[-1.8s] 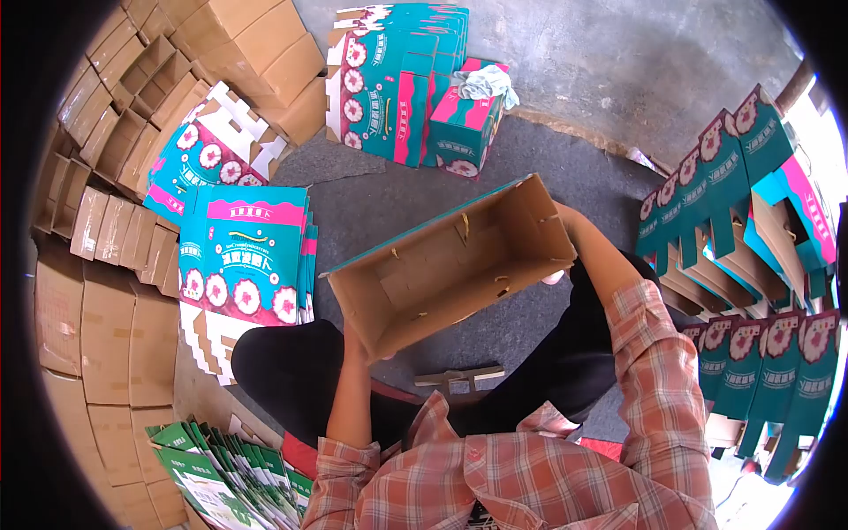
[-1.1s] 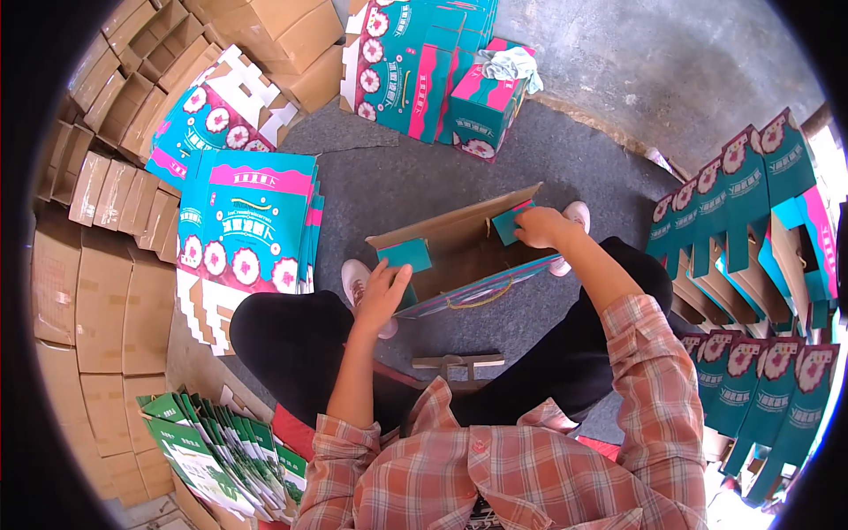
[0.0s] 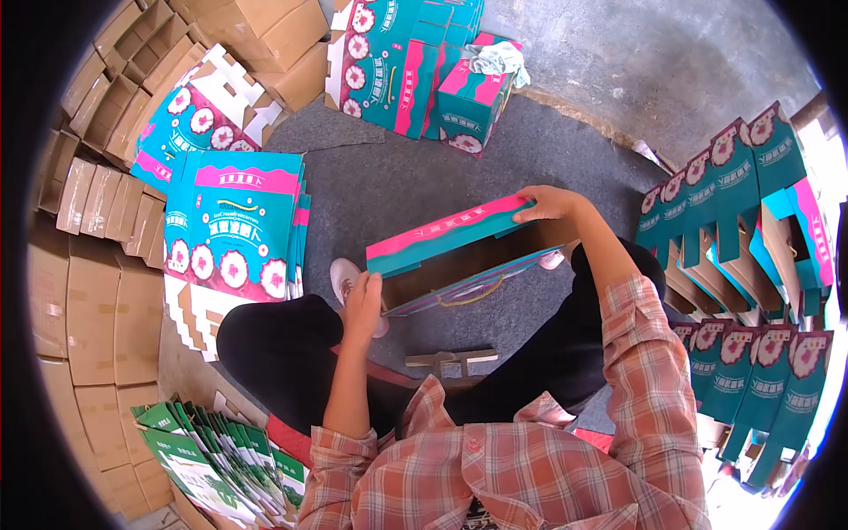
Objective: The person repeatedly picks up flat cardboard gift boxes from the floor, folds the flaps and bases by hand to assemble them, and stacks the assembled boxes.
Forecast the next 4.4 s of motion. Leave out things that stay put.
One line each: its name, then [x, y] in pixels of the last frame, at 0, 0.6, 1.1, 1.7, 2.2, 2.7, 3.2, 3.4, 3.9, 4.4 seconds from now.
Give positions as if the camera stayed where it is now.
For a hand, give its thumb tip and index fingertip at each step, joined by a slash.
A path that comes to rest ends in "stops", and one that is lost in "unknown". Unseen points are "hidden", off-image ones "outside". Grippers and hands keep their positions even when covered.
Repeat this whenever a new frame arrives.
teal and pink gift box: [461, 254] [447, 260] [459, 255] [462, 254] [490, 210] [540, 205] [582, 208] [599, 204] [606, 204] [591, 196]
left hand: [378, 275]/[380, 274] [400, 272]/[374, 253] [406, 286]/[382, 262] [409, 286]/[398, 280] [442, 246]/[414, 222] [500, 221]/[482, 199] [535, 199]/[532, 206] [559, 197]/[551, 202] [559, 230]/[547, 229] [464, 286]/[454, 257]
right hand: [515, 218]/[516, 194] [503, 238]/[487, 199] [536, 192]/[545, 182] [514, 246]/[535, 234] [559, 190]/[574, 170] [599, 230]/[608, 229] [631, 239]/[626, 251] [638, 236]/[632, 249] [643, 240]/[642, 252] [615, 253]/[609, 254]

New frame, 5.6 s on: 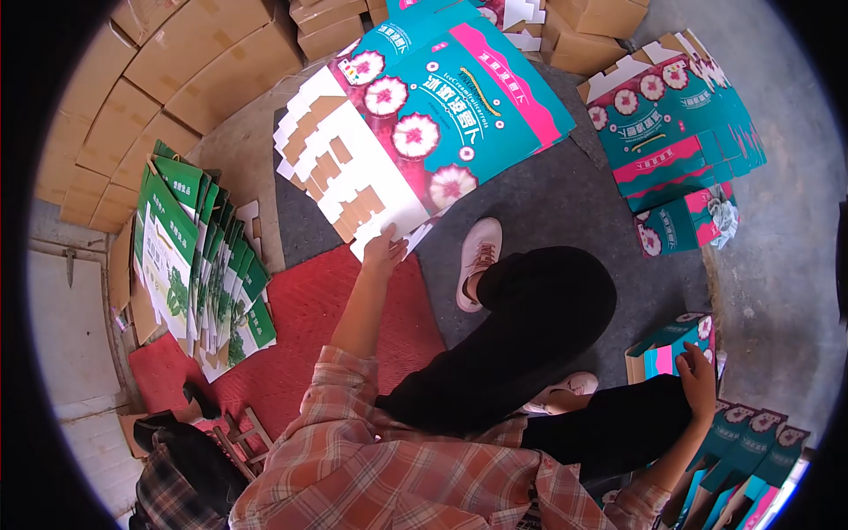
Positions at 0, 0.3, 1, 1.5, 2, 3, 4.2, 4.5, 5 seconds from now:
teal and pink gift box: [424, 132] [425, 129] [519, 53] [670, 288] [656, 312] [656, 299] [655, 290] [662, 258] [655, 283]
left hand: [391, 221]/[395, 226] [397, 206]/[401, 204] [644, 179]/[629, 173] [658, 390]/[627, 385] [679, 305]/[685, 254] [635, 333]/[677, 298] [610, 158]/[592, 149] [665, 284]/[653, 207] [633, 296]/[658, 259]
right hand: [681, 356]/[687, 341] [680, 357]/[686, 343] [713, 327]/[715, 311] [684, 304]/[672, 295] [700, 335]/[690, 322] [711, 313]/[701, 306] [728, 323]/[725, 315] [712, 306]/[704, 303] [684, 312]/[675, 312]

